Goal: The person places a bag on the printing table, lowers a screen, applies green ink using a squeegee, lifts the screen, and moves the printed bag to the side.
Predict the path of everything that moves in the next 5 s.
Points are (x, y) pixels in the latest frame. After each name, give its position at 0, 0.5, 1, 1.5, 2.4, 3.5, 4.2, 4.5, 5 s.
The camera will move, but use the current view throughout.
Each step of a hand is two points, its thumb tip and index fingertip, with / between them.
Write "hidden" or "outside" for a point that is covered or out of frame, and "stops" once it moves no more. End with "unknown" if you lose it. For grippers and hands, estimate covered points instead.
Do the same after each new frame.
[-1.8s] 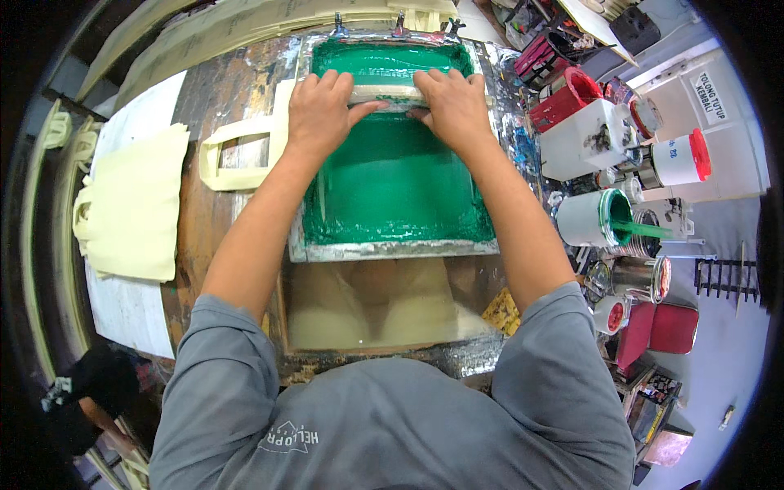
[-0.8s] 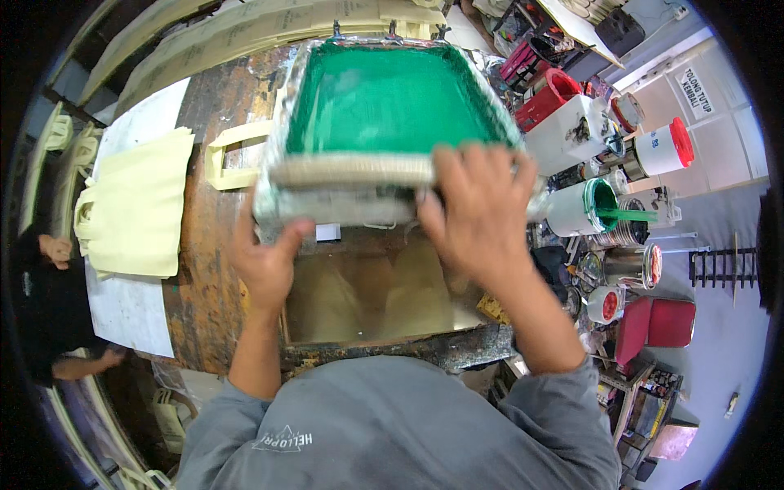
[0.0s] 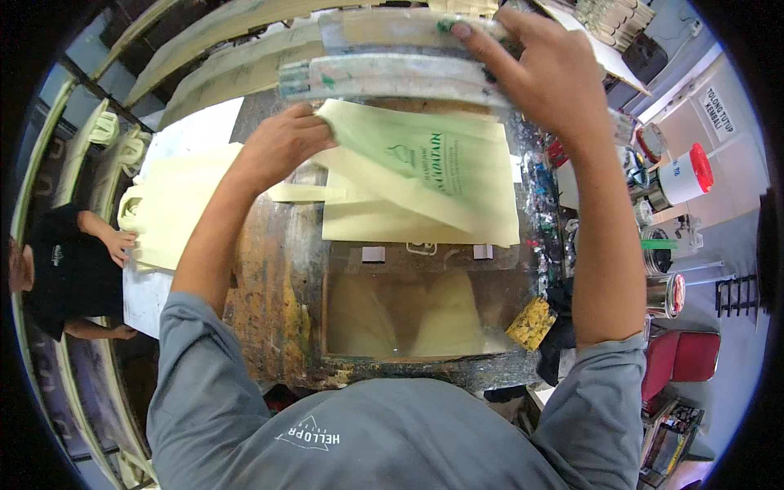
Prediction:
wooden squeegee: (435, 32) (447, 57) (436, 55) (428, 166) (426, 101) (436, 238) (442, 45) (448, 81) (453, 78)
screen printing frame with green ink: (435, 81) (452, 113) (457, 96) (431, 175) (434, 174) (440, 169) (410, 94) (419, 115) (427, 109)
pale yellow tote bag: (410, 165) (236, 200) (123, 299) (123, 299) (123, 299) hidden hidden hidden hidden
pale yellow tote bag: (392, 214) (392, 214) (422, 182) (327, 178) (327, 178) (327, 178) (395, 157) (232, 184) (127, 253)
pale yellow tote bag: hidden hidden hidden hidden hidden (185, 217) (185, 217) (185, 217) (183, 244)
left hand: (317, 155)/(313, 151) (221, 219)/(198, 190) (452, 284)/(448, 224) (378, 264)/(346, 222) (415, 145)/(387, 96) (361, 266)/(335, 236) (302, 160)/(302, 152) (176, 198)/(168, 185) (209, 256)/(202, 248)
right hand: (452, 45)/(508, 48) (449, 63)/(498, 47) (447, 39)/(509, 71) (464, 197)/(472, 157) (448, 118)/(447, 94) (447, 259)/(473, 224) (482, 58)/(524, 55) (495, 87)/(526, 68) (498, 86)/(528, 71)

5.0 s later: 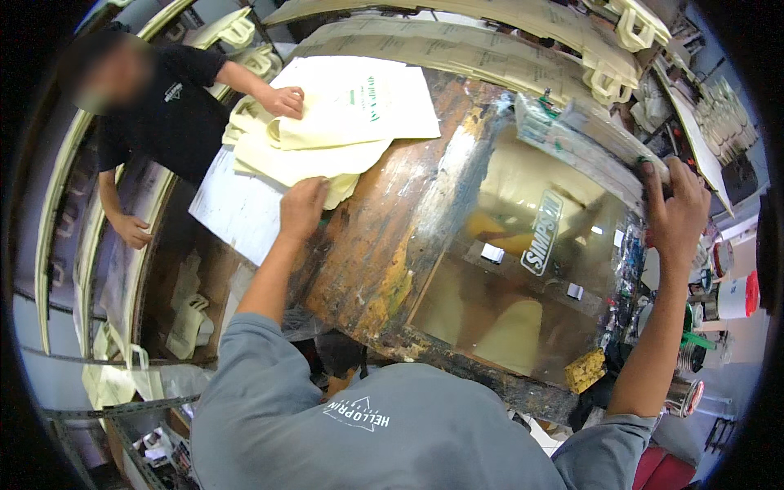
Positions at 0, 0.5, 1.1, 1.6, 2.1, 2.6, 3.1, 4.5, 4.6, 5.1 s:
wooden squeegee: (619, 141) (620, 140) (638, 140) (566, 212) (562, 169) (569, 144) (543, 249) (633, 128) (628, 135) (633, 130)
screen printing frame with green ink: (582, 153) (588, 162) (601, 144) (567, 205) (566, 208) (566, 208) (566, 208) (607, 151) (604, 156) (587, 144)
pale yellow tote bag: (312, 162) (461, 181) (551, 213) (475, 172) (475, 172) (475, 172) (475, 172) (535, 178) (511, 166) (328, 87)
left hand: (326, 187)/(321, 176) (500, 275)/(513, 227) (572, 322)/(588, 265) (490, 265)/(472, 211) (477, 283)/(461, 222) (562, 156)/(548, 126) (538, 251)/(519, 228) (442, 123)/(450, 117) (400, 118)/(409, 110) (321, 209)/(312, 169)
right hand: (649, 163)/(669, 161) (633, 162)/(659, 162) (644, 116)/(663, 156) (585, 250)/(602, 221) (577, 191)/(587, 172) (582, 171)/(588, 148) (566, 264)/(569, 246) (644, 142)/(667, 151) (641, 147)/(666, 153) (665, 149)/(677, 152)

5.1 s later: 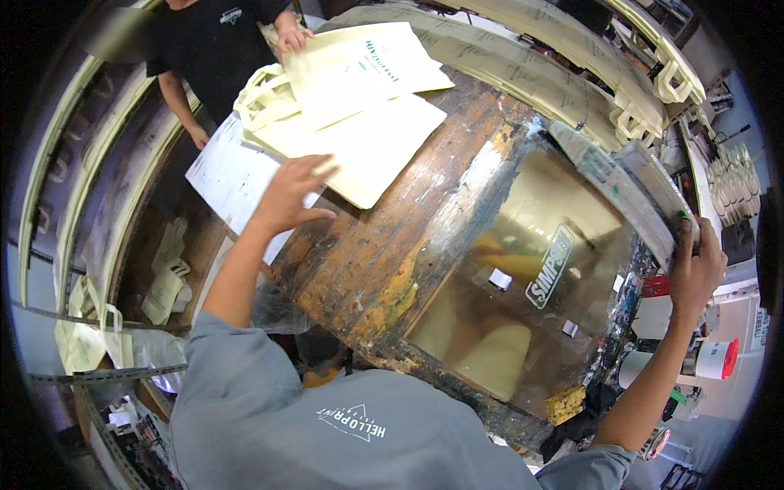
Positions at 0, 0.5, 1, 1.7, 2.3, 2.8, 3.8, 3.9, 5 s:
wooden squeegee: (662, 190) (665, 194) (656, 201) (645, 209) (665, 188) (673, 190) (568, 267) (561, 277) (584, 208)
screen printing frame with green ink: (612, 190) (616, 192) (611, 197) (609, 211) (637, 202) (638, 208) (584, 250) stops
pale yellow tote bag: (361, 145) (361, 145) (361, 145) (341, 127) (392, 102) (554, 234) (495, 188) stops
left hand: (329, 200)/(327, 156) (339, 195)/(349, 175) (345, 188)/(351, 168) (336, 182)/(355, 171) (409, 132)/(431, 119) (555, 333)/(569, 280) (489, 298)/(481, 235) (488, 298)/(481, 235) (573, 209)/(558, 185)
right hand: (688, 217)/(696, 221) (687, 226)/(698, 223) (678, 228)/(690, 229) (661, 231)/(681, 235) (672, 201)/(683, 219) (676, 185)/(685, 200) (577, 301)/(600, 280) (573, 306)/(595, 287) (591, 231)/(600, 214)

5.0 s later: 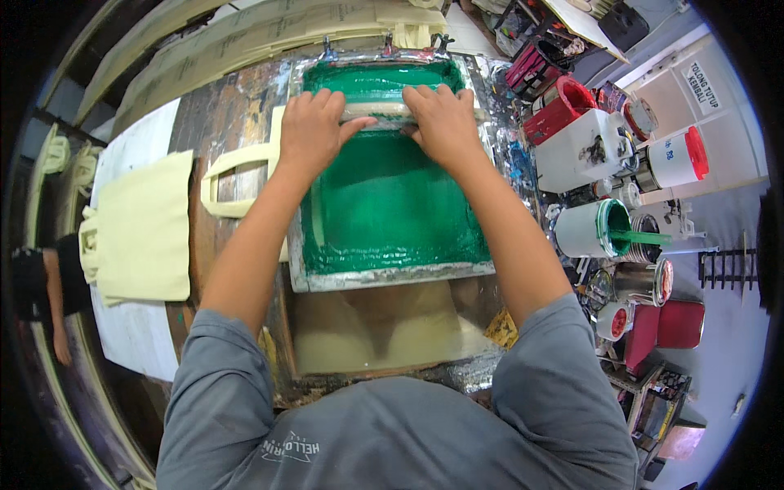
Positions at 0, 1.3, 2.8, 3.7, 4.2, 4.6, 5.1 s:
wooden squeegee: (382, 113) (367, 25) hidden (387, 215) (379, 75) (380, 86) (386, 233)
screen printing frame with green ink: (392, 171) (360, 110) (397, 66) (387, 168) stops
pale yellow tote bag: hidden hidden (383, 173) (273, 182) stops
left hand: (368, 125)/(332, 116) (286, 235)/(262, 236) (424, 301)/(421, 238) (345, 288)/(287, 236) (343, 282)/(277, 216) (369, 100)/(335, 88) (380, 246)/(339, 229)
right hand: (414, 127)/(408, 102) (414, 35)/(497, 51) outside/(474, 18) (423, 224)/(428, 200) (413, 91)/(414, 59) (413, 104)/(408, 78) (431, 232)/(422, 214)

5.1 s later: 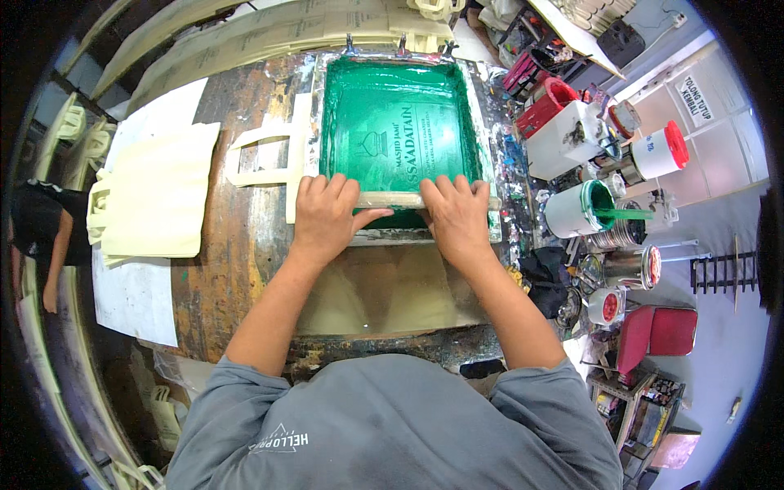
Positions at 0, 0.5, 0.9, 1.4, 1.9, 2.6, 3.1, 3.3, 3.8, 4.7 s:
wooden squeegee: (392, 200) (402, 196) (399, 26) (414, 11) (443, 15) (416, 27) (407, 26) (397, 25) (399, 48) (402, 86)
screen printing frame with green ink: (398, 145) (397, 135) (401, 78) (395, 54) (413, 58) (395, 66) (387, 64) (389, 68) (425, 36) (396, 116)
pale yellow tote bag: (298, 153) (298, 153) (298, 153) (318, 125) (107, 151) stops
pale yellow tote bag: (157, 196) (157, 196) (157, 196) (157, 196) (157, 196) (166, 205) (202, 172) (309, 150) (387, 144) (293, 148)
left hand: (387, 211)/(352, 192) (333, 230)/(296, 191) (300, 201)/(276, 196) (202, 105)/(196, 102) (169, 242)/(153, 218) (179, 236)/(178, 213) (221, 202)/(232, 180) (355, 195)/(363, 168) (439, 242)/(418, 183) (344, 159)/(283, 120)
right hand: (432, 203)/(425, 186) (414, 215)/(444, 186) (433, 32)/(483, 35) (440, 12)/(488, 23) (499, 20)/(517, 7) (453, 29)/(496, 37) (429, 25)/(476, 30) (423, 28)/(475, 31) outside/(463, 15) (424, 97)/(464, 74)

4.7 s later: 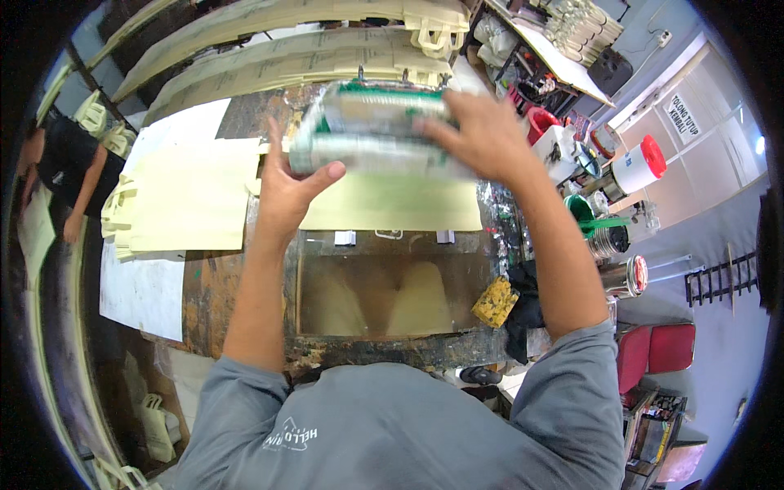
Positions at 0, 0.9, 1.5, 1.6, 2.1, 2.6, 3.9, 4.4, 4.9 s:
wooden squeegee: (404, 115) (393, 111) (394, 125) (395, 139) (393, 206) (408, 160) hidden (404, 72) (395, 215)
screen printing frame with green ink: (398, 141) (400, 167) (400, 167) (400, 167) (400, 167) (408, 142) (404, 76) (395, 115) (399, 165)
left hand: (355, 173)/(304, 140) (347, 265)/(304, 219) (387, 131)/(357, 123) (386, 145)/(356, 136) (380, 227)/(352, 199) (322, 199)/(294, 174) (393, 239)/(376, 196) (372, 185)/(332, 151) (356, 262)/(314, 212)
right hand: (421, 124)/(454, 106) (417, 121)/(417, 99) (423, 140)/(418, 117) (423, 154)/(418, 131) (425, 222)/(425, 199) (421, 177)/(450, 154) (418, 27)/(462, 59) (416, 81)/(459, 90) (426, 225)/(428, 200)

